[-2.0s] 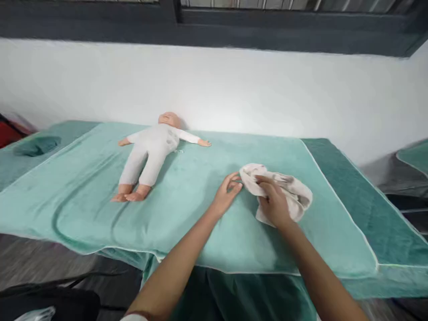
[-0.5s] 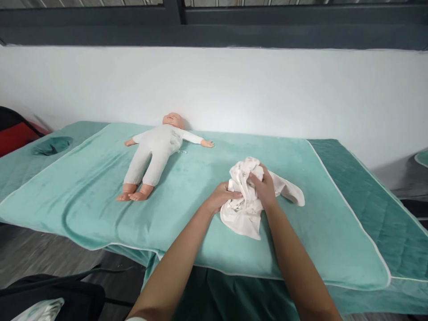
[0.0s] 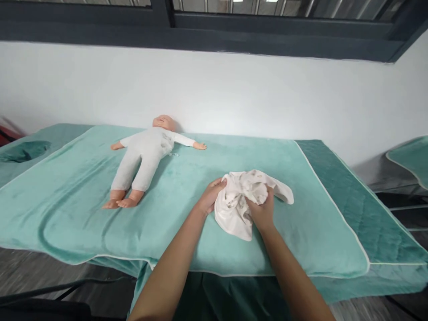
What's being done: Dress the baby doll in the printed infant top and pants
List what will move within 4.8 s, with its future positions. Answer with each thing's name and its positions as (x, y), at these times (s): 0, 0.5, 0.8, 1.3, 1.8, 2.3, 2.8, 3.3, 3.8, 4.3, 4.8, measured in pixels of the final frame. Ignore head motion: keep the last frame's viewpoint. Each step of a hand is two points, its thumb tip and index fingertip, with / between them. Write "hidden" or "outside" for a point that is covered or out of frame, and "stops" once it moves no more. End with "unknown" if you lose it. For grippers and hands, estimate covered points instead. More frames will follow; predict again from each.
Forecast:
white printed infant top: (235, 207) (239, 197) (240, 198) (244, 205) (237, 207) (229, 212) (221, 194) (226, 203) (225, 204) (226, 192) (226, 179)
white printed infant pants: (254, 188) (317, 198) (313, 198) (324, 204) stops
left hand: (229, 180)/(232, 182) (224, 176)/(226, 177) (231, 179)/(230, 180) (271, 178)/(276, 177) (221, 154)/(209, 155) (211, 147)/(207, 151) (183, 156)/(193, 147) (183, 168)/(180, 170) (214, 184)/(216, 180) (217, 171)/(210, 156) (218, 161)/(213, 152)
right hand: (246, 194)/(257, 185) (316, 192)/(325, 182) (309, 196)/(319, 183) (269, 176)/(261, 169) (256, 207)/(275, 199) (255, 256)/(246, 237) (275, 178)/(268, 179) (300, 179)/(290, 175) (233, 188)/(232, 183) (232, 174)/(239, 162) (233, 162)/(239, 154)

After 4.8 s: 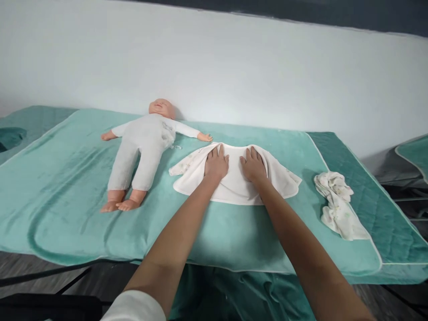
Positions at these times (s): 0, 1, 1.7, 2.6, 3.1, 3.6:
left hand: (227, 156)/(220, 145) (217, 202)/(214, 204) (220, 161)/(216, 155) (181, 173)/(175, 166) (171, 172)/(169, 161) (183, 174)/(189, 169)
right hand: (243, 158)/(249, 149) (267, 202)/(270, 208) (240, 161)/(252, 154) (242, 193)/(241, 183) (243, 195)/(237, 192) (290, 179)/(296, 183)

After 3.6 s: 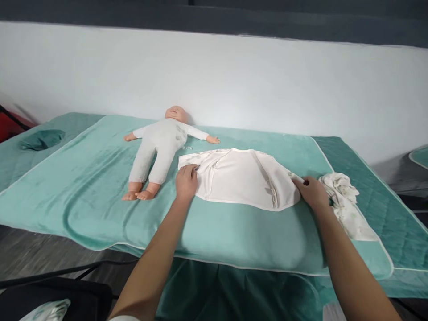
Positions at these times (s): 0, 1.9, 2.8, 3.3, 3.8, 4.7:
baby doll with white cloth body: (162, 140) (160, 140) (247, 165) (245, 173) (248, 170) (251, 167)
white printed infant top: (237, 178) (212, 176) (212, 176) (205, 176) (219, 180) (218, 180)
left hand: (193, 170)/(198, 166) (148, 137)/(157, 144) (240, 168)/(237, 166) (223, 166)/(227, 169) (209, 160)/(210, 160) (214, 158)/(214, 162)
right hand: (294, 178)/(301, 182) (169, 115)/(180, 117) (250, 135)/(260, 132) (222, 147)/(224, 142) (215, 153)/(218, 148) (216, 153)/(217, 152)

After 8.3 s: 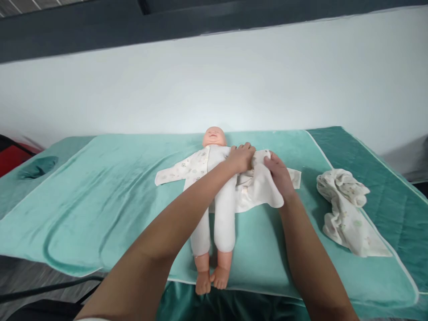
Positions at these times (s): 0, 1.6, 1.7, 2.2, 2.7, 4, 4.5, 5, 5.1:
baby doll with white cloth body: (217, 172) (215, 182) (215, 182) (215, 182) (215, 182) (219, 171) (227, 171) (219, 169) (219, 169)
white printed infant top: (246, 185) (214, 175) (216, 175) (218, 176) (216, 175) (220, 164) (227, 164) (220, 164) (220, 164)
left hand: (252, 161)/(253, 157) (174, 189)/(173, 175) (171, 187)/(172, 171) (158, 181)/(160, 165) (180, 186)/(187, 180) (172, 170)/(166, 163) unknown
right hand: (259, 160)/(255, 161) (240, 204)/(238, 194) (240, 205)/(237, 194) (250, 202)/(248, 201) unknown

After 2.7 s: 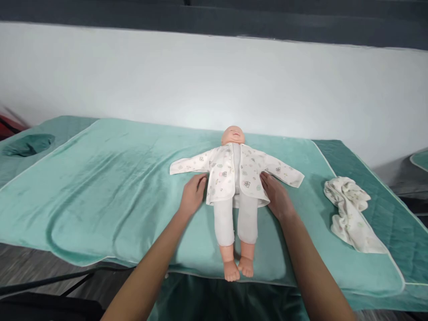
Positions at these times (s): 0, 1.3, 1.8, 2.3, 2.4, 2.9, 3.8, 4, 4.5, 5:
baby doll with white cloth body: (236, 178) (239, 168) stops
white printed infant top: (237, 172) (239, 162) (239, 163) (239, 162) (239, 162) (239, 162) (255, 166) (260, 167) (262, 161) hidden
left hand: (202, 179)/(206, 174) (192, 163)/(185, 156) unknown

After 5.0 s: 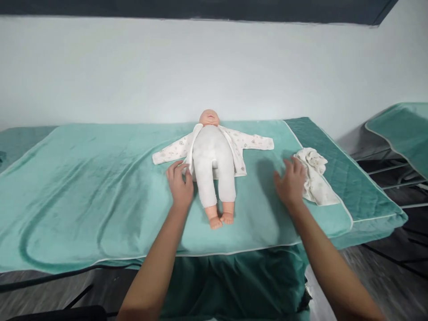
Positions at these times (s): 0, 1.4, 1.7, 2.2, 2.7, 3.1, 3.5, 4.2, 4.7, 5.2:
white printed infant pants: (314, 177) (224, 261) (232, 267) (238, 230) (221, 227) (213, 230) (216, 232) (220, 219) (221, 222) (219, 203)

